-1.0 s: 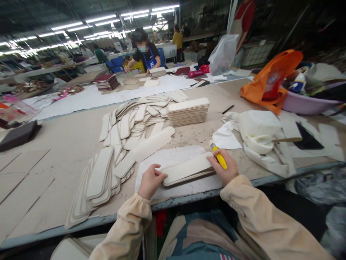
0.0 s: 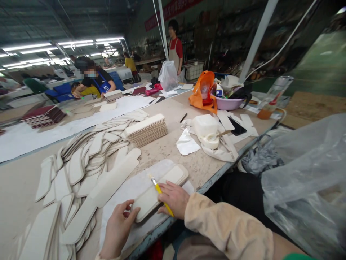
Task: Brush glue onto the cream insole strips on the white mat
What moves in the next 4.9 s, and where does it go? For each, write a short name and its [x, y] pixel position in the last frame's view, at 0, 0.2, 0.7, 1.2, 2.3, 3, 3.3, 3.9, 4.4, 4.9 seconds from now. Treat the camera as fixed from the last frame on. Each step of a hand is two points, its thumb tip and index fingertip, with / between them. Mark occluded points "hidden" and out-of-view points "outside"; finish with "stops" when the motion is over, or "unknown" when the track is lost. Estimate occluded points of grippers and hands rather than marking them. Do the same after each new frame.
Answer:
yellow-handled glue brush: [162, 197] [179, 182] [184, 168] [189, 166] [229, 171] [201, 149] [190, 138] [164, 107] [167, 110] [201, 165]
cream insole strip: [159, 192] [158, 193] [158, 191] [152, 187] [175, 172] [167, 166] [159, 161] [144, 123] stops
left hand: [139, 206]/[134, 203] [139, 206]/[134, 203] [139, 206]/[132, 202] [128, 186]/[125, 183] [144, 155]/[142, 155] [142, 176]/[141, 171] [136, 174]/[136, 168] [127, 126]/[120, 124] [129, 135]/[121, 132] [146, 223]/[134, 198]
right hand: [158, 214]/[159, 201] [173, 193]/[174, 185] [179, 174]/[180, 169] [183, 178]/[187, 170] [216, 173]/[221, 170] [190, 156]/[197, 147] [182, 145]/[187, 138] [158, 112]/[161, 107] [161, 115]/[165, 112] [198, 165]/[197, 164]

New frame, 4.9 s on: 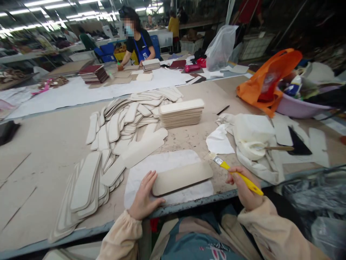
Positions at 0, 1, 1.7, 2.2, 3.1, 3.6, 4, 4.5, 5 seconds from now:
yellow-handled glue brush: [238, 176] [179, 177] [210, 181] [162, 202] [182, 177] [229, 169] [186, 204] [222, 179] [177, 187]
right hand: [234, 174]/[230, 172] [177, 173]/[177, 177] [205, 180]/[206, 181] [158, 203]/[158, 203] [179, 174]/[179, 178] [224, 166]/[221, 168] [183, 203]/[181, 201] [217, 178]/[214, 178] [176, 184]/[174, 187]

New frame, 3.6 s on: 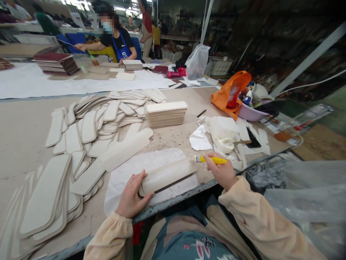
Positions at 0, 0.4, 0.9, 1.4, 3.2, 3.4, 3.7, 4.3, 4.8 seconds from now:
yellow-handled glue brush: [211, 160] [177, 196] [206, 169] [167, 182] hidden hidden hidden [220, 176] [202, 160]
cream insole strip: hidden hidden hidden hidden hidden hidden hidden [187, 204] [171, 173]
left hand: [150, 192]/[144, 171] [151, 192]/[144, 171] [150, 192]/[144, 171] [151, 193]/[142, 170] [111, 160]/[114, 157] unknown
right hand: [207, 157]/[204, 160] [174, 196]/[171, 194] [202, 168]/[199, 169] [166, 178]/[164, 182] unknown

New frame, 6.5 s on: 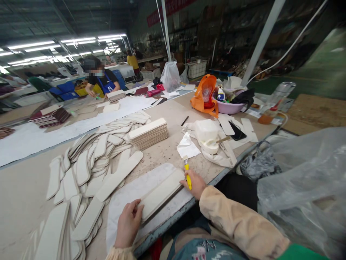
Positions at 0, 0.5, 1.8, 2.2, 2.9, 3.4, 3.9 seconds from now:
yellow-handled glue brush: [188, 175] [187, 168] [188, 143] [192, 140] [175, 120] [166, 115] [161, 115]
cream insole strip: [161, 194] [160, 194] [179, 191] [178, 181] [147, 138] [145, 124] [144, 123]
left hand: [142, 205]/[140, 203] [141, 207]/[141, 204] [171, 199]/[176, 198] [173, 208]/[176, 202] [134, 153]/[134, 154] [129, 130]/[126, 129] [137, 133]/[133, 126]
right hand: [182, 182]/[184, 177] [179, 174]/[184, 170] [179, 152]/[187, 147] [185, 147]/[191, 144] [169, 124]/[173, 122] [162, 118]/[163, 115] [159, 121]/[160, 119]

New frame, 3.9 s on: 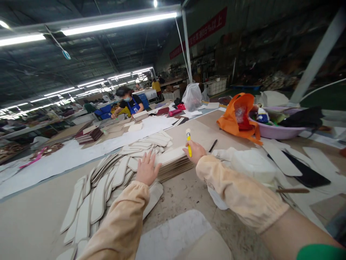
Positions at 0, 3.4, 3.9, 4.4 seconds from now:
yellow-handled glue brush: [189, 144] [310, 198] [328, 218] outside
right hand: [186, 151]/[187, 148] [296, 188]/[297, 196] [315, 204]/[311, 210] outside

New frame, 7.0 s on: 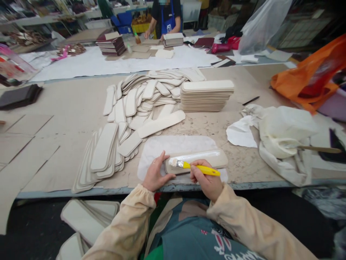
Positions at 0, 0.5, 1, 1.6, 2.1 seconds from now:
yellow-handled glue brush: [195, 167] [199, 172] [242, 168] [250, 163] [227, 169]
right hand: [194, 168]/[192, 167] [196, 171]/[195, 172] [237, 166]/[235, 167] [246, 160]/[243, 161] [222, 167]/[220, 167]

